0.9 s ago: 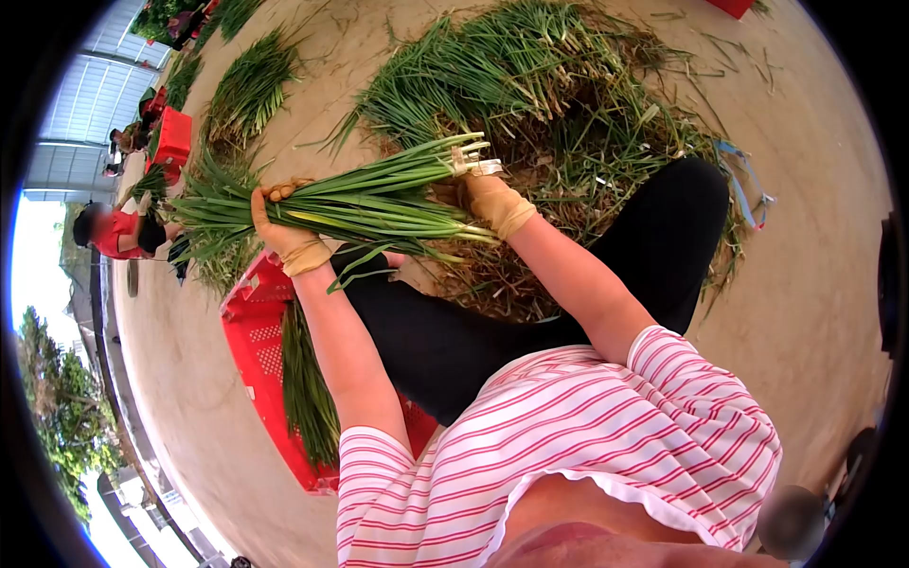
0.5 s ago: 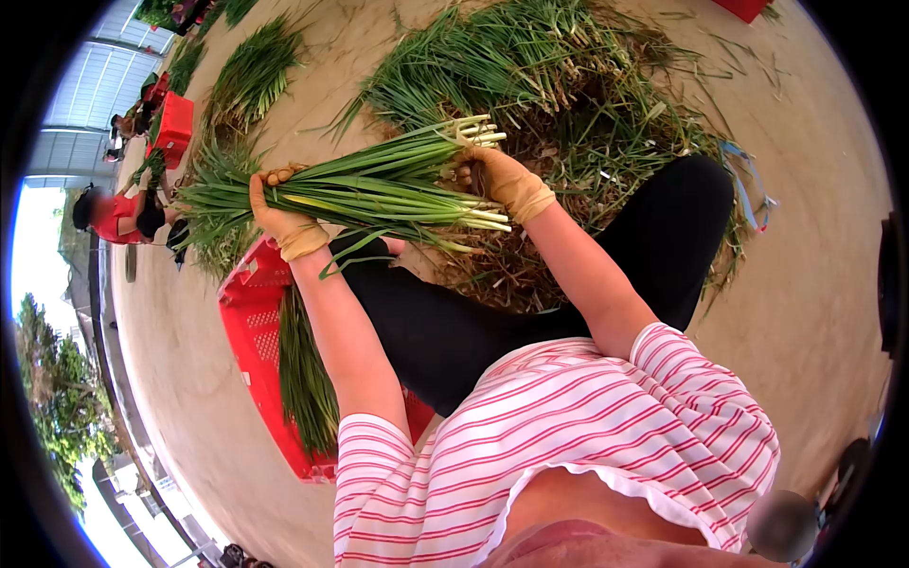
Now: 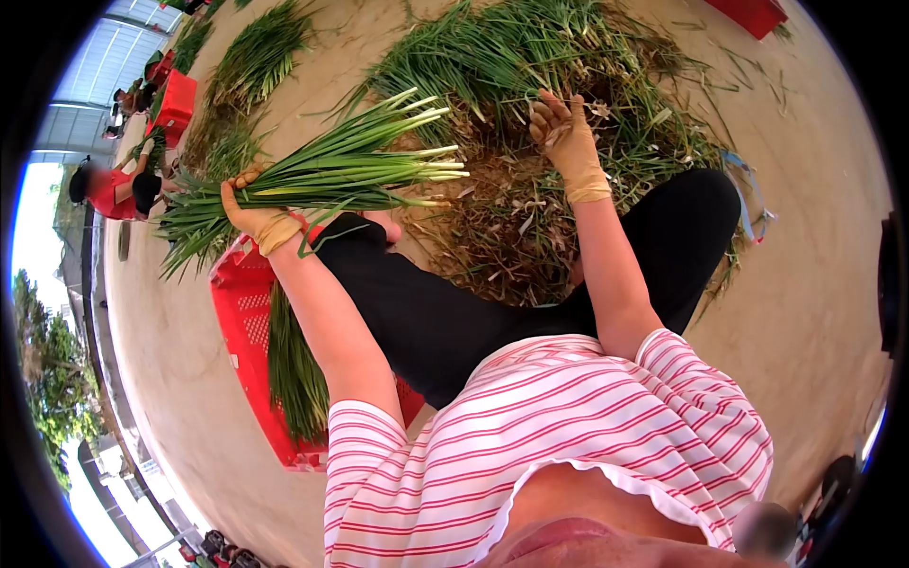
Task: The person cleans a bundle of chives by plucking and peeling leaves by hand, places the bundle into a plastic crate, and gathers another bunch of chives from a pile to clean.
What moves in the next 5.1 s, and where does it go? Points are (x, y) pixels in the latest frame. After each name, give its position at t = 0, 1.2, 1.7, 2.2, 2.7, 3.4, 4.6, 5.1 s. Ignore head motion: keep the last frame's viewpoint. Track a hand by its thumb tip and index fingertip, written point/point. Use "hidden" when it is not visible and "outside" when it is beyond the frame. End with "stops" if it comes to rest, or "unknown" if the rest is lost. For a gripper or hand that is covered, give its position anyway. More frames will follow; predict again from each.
bundle of green chives: (313, 176) (321, 153) (307, 178) (315, 178) (311, 181) (351, 151) (322, 163) (315, 167)
left hand: (223, 185)/(236, 186) (297, 120)/(306, 131) (240, 163)/(250, 168) (246, 161)/(256, 168) (249, 165)/(258, 170) (311, 121)/(314, 109) (247, 170)/(253, 161) (246, 173)/(250, 165)
right hand: (566, 101)/(542, 99) (391, 149)/(392, 161) (480, 162)/(470, 133) (488, 165)/(473, 165) (478, 183)/(485, 119) (394, 161)/(385, 141) (469, 147)/(479, 133) (561, 137)/(564, 152)

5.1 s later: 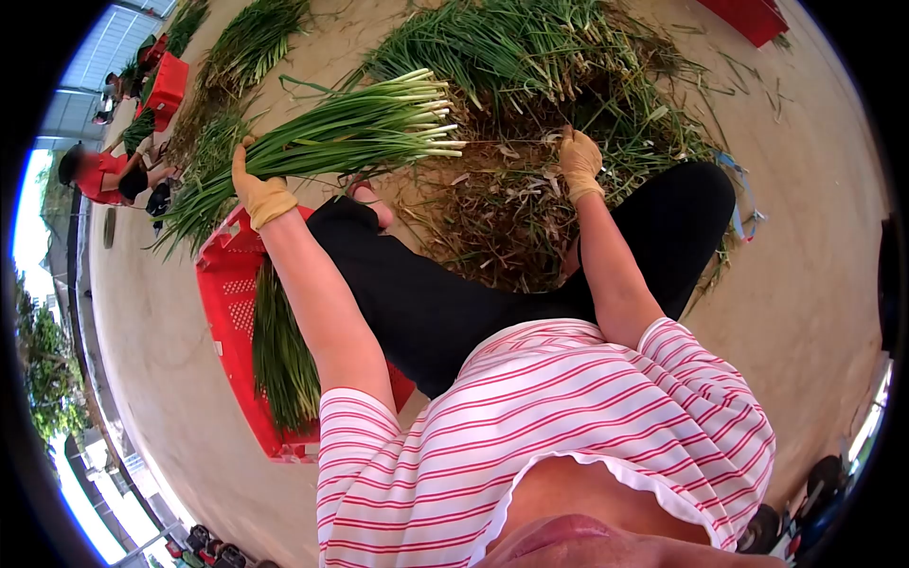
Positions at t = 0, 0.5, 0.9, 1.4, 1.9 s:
right hand: (561, 126)/(563, 141) (562, 131)/(566, 135) (454, 113)/(457, 119) (536, 88)/(526, 102) (556, 94)/(540, 105)

